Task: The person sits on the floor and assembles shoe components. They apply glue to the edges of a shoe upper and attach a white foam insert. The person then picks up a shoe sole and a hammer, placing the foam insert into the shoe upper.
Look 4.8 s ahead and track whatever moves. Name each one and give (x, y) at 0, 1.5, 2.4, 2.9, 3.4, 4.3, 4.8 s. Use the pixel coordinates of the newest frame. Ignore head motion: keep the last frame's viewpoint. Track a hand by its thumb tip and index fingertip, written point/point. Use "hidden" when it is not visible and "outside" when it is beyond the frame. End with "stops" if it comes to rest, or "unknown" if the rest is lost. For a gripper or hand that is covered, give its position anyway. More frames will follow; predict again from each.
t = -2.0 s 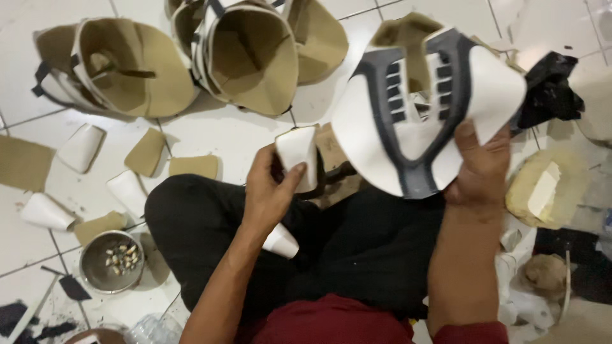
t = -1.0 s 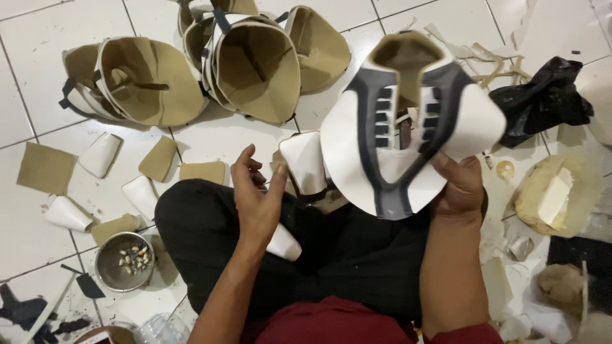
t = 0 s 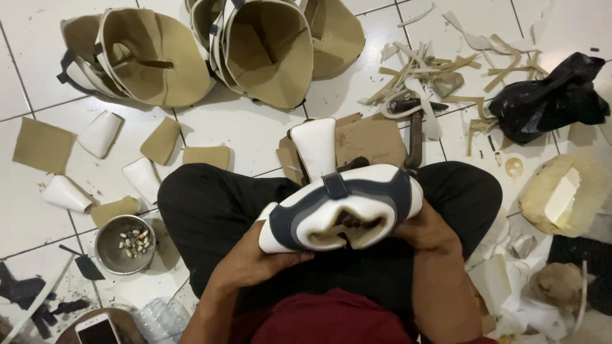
white and grey shoe upper: (339, 208) (326, 155) (327, 155) (329, 154) (331, 154) (328, 152) (328, 149)
left hand: (308, 254)/(309, 217) (310, 178)/(305, 163) (308, 175)/(309, 167) (307, 180)/(308, 171) (310, 179)/(309, 170) (304, 170)/(303, 165) (308, 169)/(305, 162)
right hand: (384, 229)/(385, 183) (355, 176)/(358, 143) (347, 164)/(345, 143) (354, 168)/(349, 137) (359, 170)/(354, 137) (355, 168)/(353, 134) (352, 162)/(354, 127)

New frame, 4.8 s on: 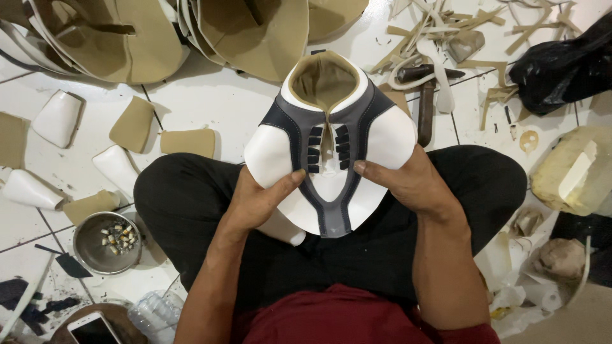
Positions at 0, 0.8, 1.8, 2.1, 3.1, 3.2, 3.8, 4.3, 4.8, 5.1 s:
left hand: (305, 173)/(301, 163) (308, 179)/(301, 163) (311, 176)/(302, 161) (310, 176)/(302, 163) (305, 172)/(239, 144) (303, 175)/(228, 149) (336, 174)/(270, 110) (326, 179)/(241, 125) (309, 198)/(293, 160) (296, 190)/(285, 161)
right hand: (358, 163)/(360, 118) (360, 155)/(360, 111) (358, 160)/(363, 132) (353, 162)/(362, 127) (343, 162)/(356, 120) (343, 158)/(354, 117) (346, 162)/(355, 129) (341, 171)/(360, 125) (352, 184)/(365, 131) (353, 180)/(358, 135)

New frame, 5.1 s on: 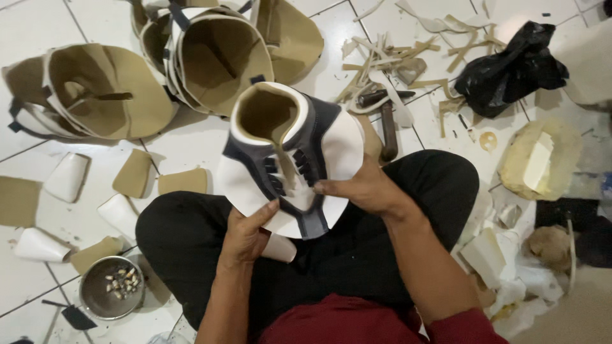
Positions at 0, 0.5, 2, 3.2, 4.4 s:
white and grey shoe upper: (289, 161) (273, 163) (275, 154) (263, 138) (276, 267)
white foam tongue insert: (290, 170) (274, 154) (276, 139) (279, 131) (293, 262)
hammer: (387, 115) (385, 110) (323, 184) (383, 110) (335, 147)
left hand: (277, 206)/(265, 182) (272, 192)/(255, 175) (264, 180)/(266, 181) (249, 170)/(252, 152) (242, 236)/(254, 233)
right hand: (318, 185)/(317, 149) (381, 127)/(393, 124) (311, 206)/(320, 204) (378, 124)/(376, 124) (336, 221)/(324, 177)

